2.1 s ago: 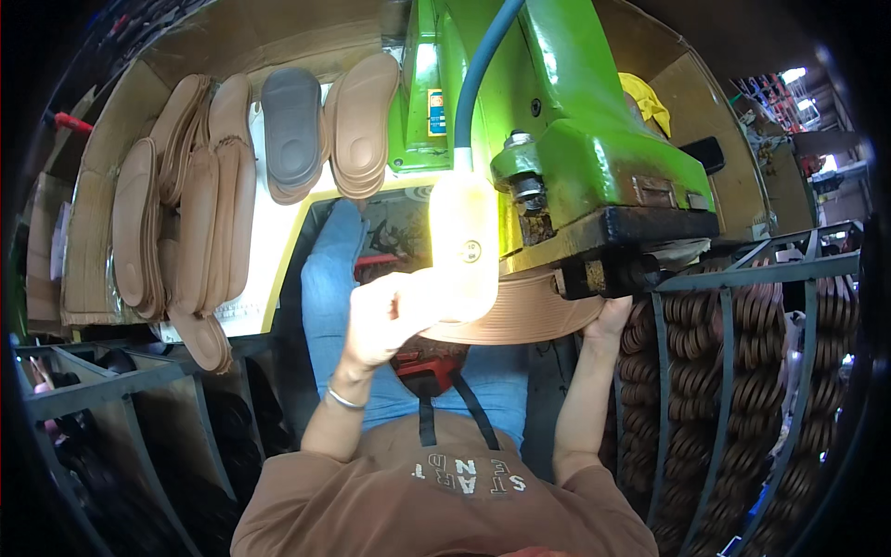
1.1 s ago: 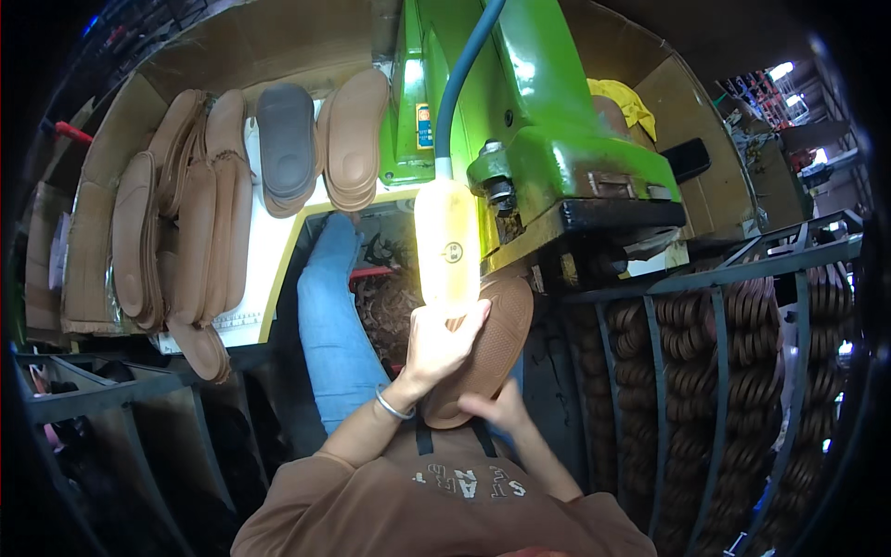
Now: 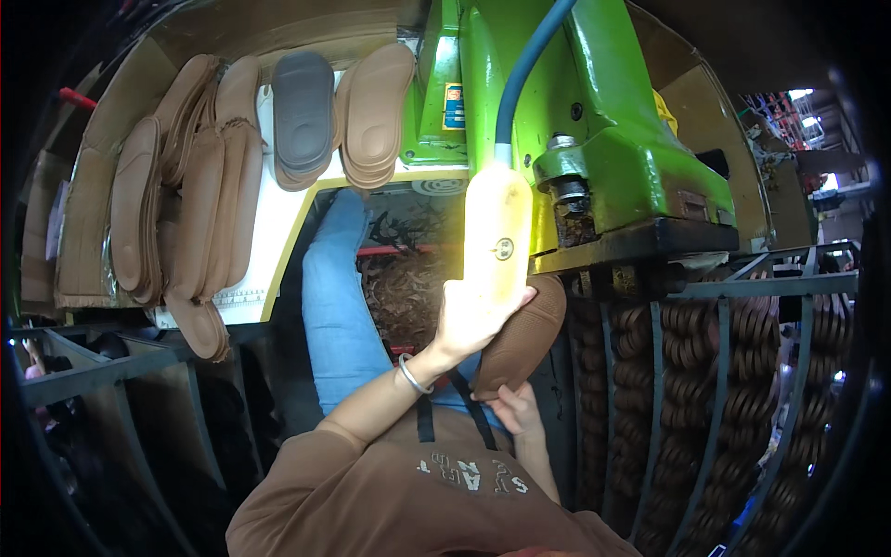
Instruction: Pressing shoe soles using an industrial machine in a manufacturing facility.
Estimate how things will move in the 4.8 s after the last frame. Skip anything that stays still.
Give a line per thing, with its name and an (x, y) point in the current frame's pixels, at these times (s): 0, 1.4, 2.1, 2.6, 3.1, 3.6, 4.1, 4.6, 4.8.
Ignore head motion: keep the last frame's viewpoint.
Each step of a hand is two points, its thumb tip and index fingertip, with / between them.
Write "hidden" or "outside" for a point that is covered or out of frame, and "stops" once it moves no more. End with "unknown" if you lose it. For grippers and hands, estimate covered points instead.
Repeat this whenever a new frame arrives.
brown shoe insole: (521, 338) (524, 352) (522, 322) (427, 324) (483, 321) (443, 322) (522, 317) (405, 316) (402, 331)
left hand: (528, 295)/(519, 283) (532, 291)/(521, 277) (453, 310)/(444, 288) (335, 332)/(328, 324) (428, 329)/(416, 311) (370, 310)/(366, 293) (469, 298)/(462, 285) (302, 309)/(301, 284) (361, 317)/(349, 300)
right hand: (502, 387)/(493, 367) (497, 416)/(497, 392) (607, 324)/(605, 309) (515, 302)/(521, 264) (579, 288)/(578, 275) (549, 284)/(540, 274) (630, 291)/(622, 279) (503, 305)/(498, 281) (480, 344)/(475, 322)

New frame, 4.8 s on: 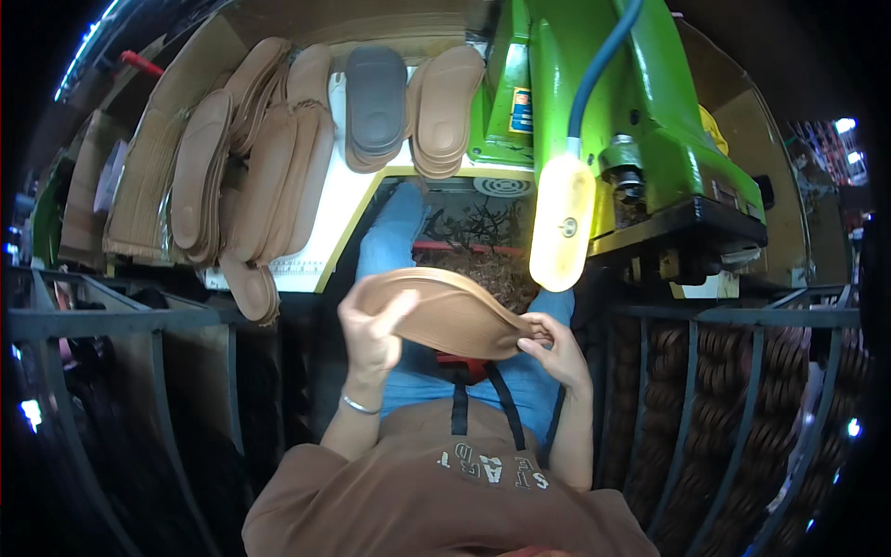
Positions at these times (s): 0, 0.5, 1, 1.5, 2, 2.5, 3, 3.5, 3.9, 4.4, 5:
brown shoe insole: (448, 316) (537, 336) (523, 340) (519, 324) (422, 207) (370, 92) stops
brown shoe insole: (266, 181) (266, 181) (266, 181) (266, 181) (266, 181) (253, 178) (458, 328) (545, 344) (589, 320) (496, 313) (530, 333)
left hand: (411, 296)/(402, 280) (546, 304)/(542, 287) (511, 288)/(506, 275) (521, 304)/(521, 285) (346, 197)/(326, 179) (262, 228)/(232, 213) (422, 346)/(422, 300) (562, 295)/(559, 275) (533, 295)/(530, 275) (402, 299)/(401, 280) (544, 300)/(541, 284)
right hand: (520, 339)/(518, 317) (579, 299)/(577, 295) (552, 287)/(552, 282) (485, 369)/(487, 358) (444, 301)/(437, 286) (383, 210)/(414, 164) (513, 352)/(518, 340) (513, 409)/(521, 380) (639, 349)/(650, 324) (583, 315)/(594, 286) (525, 339)/(533, 320)

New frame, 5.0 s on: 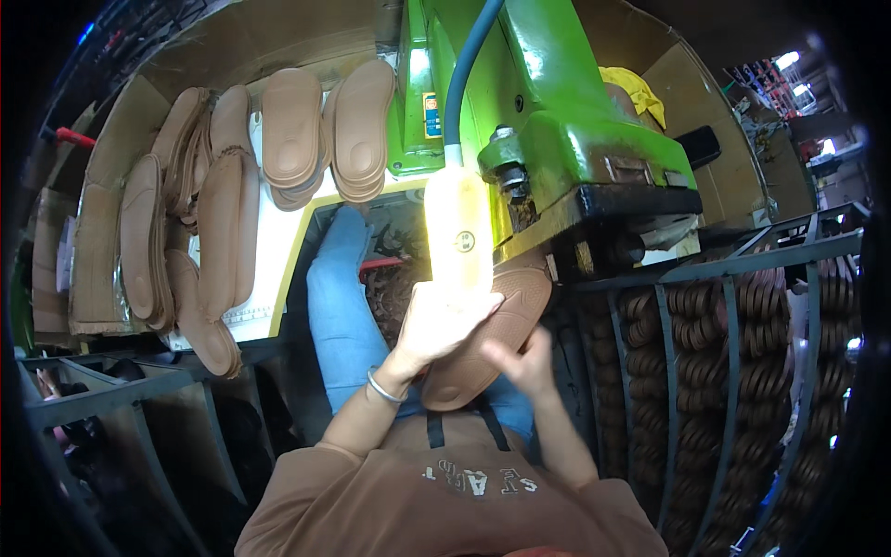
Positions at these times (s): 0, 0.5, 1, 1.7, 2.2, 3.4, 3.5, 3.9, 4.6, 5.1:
brown shoe insole: (487, 338) (495, 353) (540, 316) (494, 312) (420, 344) (304, 118) stops
brown shoe insole: (220, 234) (220, 234) (220, 234) (220, 234) (220, 234) (211, 233) (225, 262) (388, 337) (500, 347) (563, 306)
left hand: (495, 303)/(490, 286) (478, 314)/(471, 300) (483, 296)/(480, 278) (430, 302)/(423, 280) (350, 363)/(334, 356) (229, 284)/(197, 271) (232, 329)/(205, 304) (336, 369)/(335, 326) (491, 307)/(483, 309) (503, 316)/(499, 291)
right hand: (485, 344)/(490, 323) (502, 422)/(500, 399) (632, 290)/(630, 278) (599, 258)/(596, 249) (490, 289)/(499, 249) (355, 230)/(367, 210) (344, 280)/(360, 224) (461, 349)/(454, 335) (490, 414)/(486, 391) (644, 283)/(643, 266)

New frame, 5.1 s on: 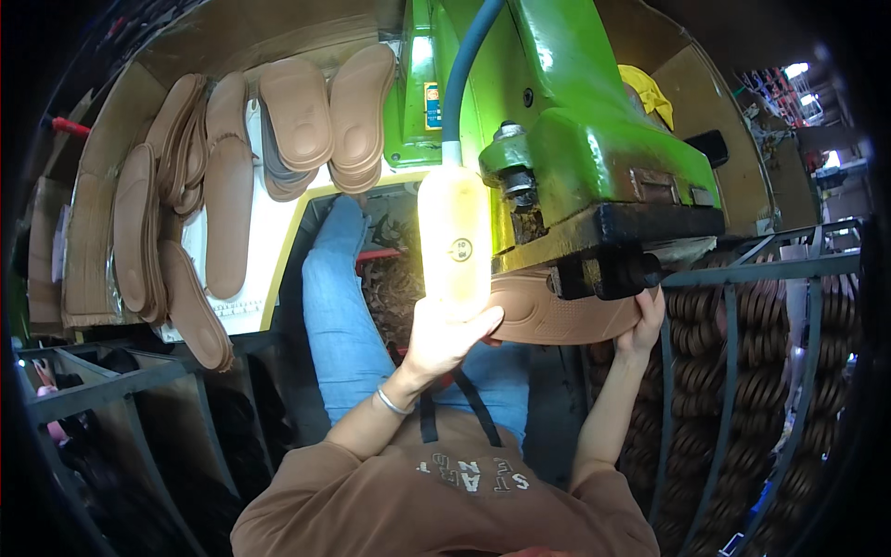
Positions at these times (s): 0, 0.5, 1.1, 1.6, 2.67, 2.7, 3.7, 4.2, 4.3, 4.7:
brown shoe insole: (557, 309) (452, 304) (456, 305) (489, 311) (488, 348) (491, 348) (516, 347) (513, 348) (515, 353) (536, 324)
left hand: (495, 318)/(492, 292) (378, 298)/(378, 280) (387, 299)/(385, 274) (443, 307)/(428, 271) (494, 303)/(487, 291) (496, 301)/(489, 290) (492, 299)/(485, 294) (500, 291)/(492, 285) (491, 296)/(485, 284) (467, 312)/(463, 287)
right hand: (641, 287)/(640, 269) (571, 284)/(574, 262) (577, 281)/(587, 253) (592, 280)/(613, 251) (471, 370)/(485, 333) (462, 394)/(473, 356) (524, 406)/(520, 389) (503, 417)/(495, 404) (523, 420)/(515, 404) (622, 339)/(614, 331)

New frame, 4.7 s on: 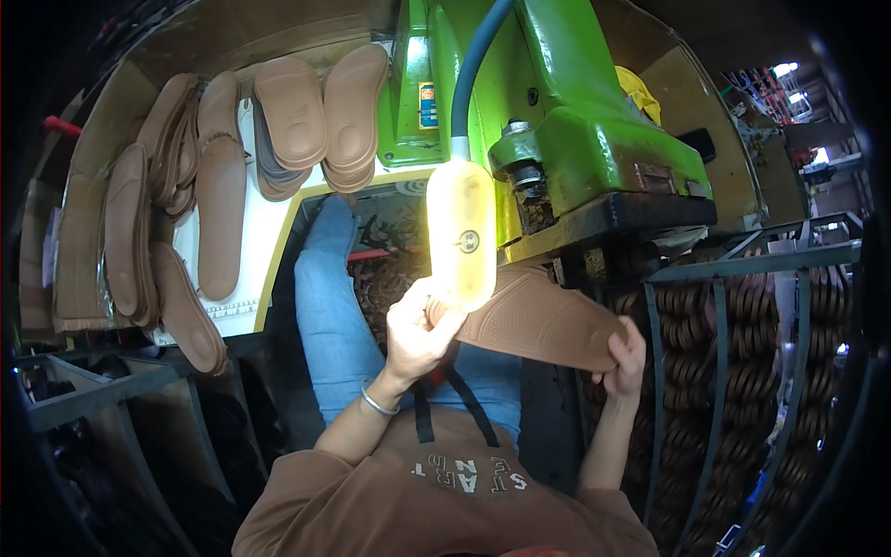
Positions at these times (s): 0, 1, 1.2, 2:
brown shoe insole: (532, 319) (436, 338) (460, 332) (420, 290)
left hand: (463, 309)/(458, 284) (406, 388)/(403, 365) (444, 392)/(440, 372) (262, 301)/(243, 267)
right hand: (615, 333)/(607, 325) (456, 288)/(463, 251) (472, 289)/(494, 263) (501, 334)/(482, 330)

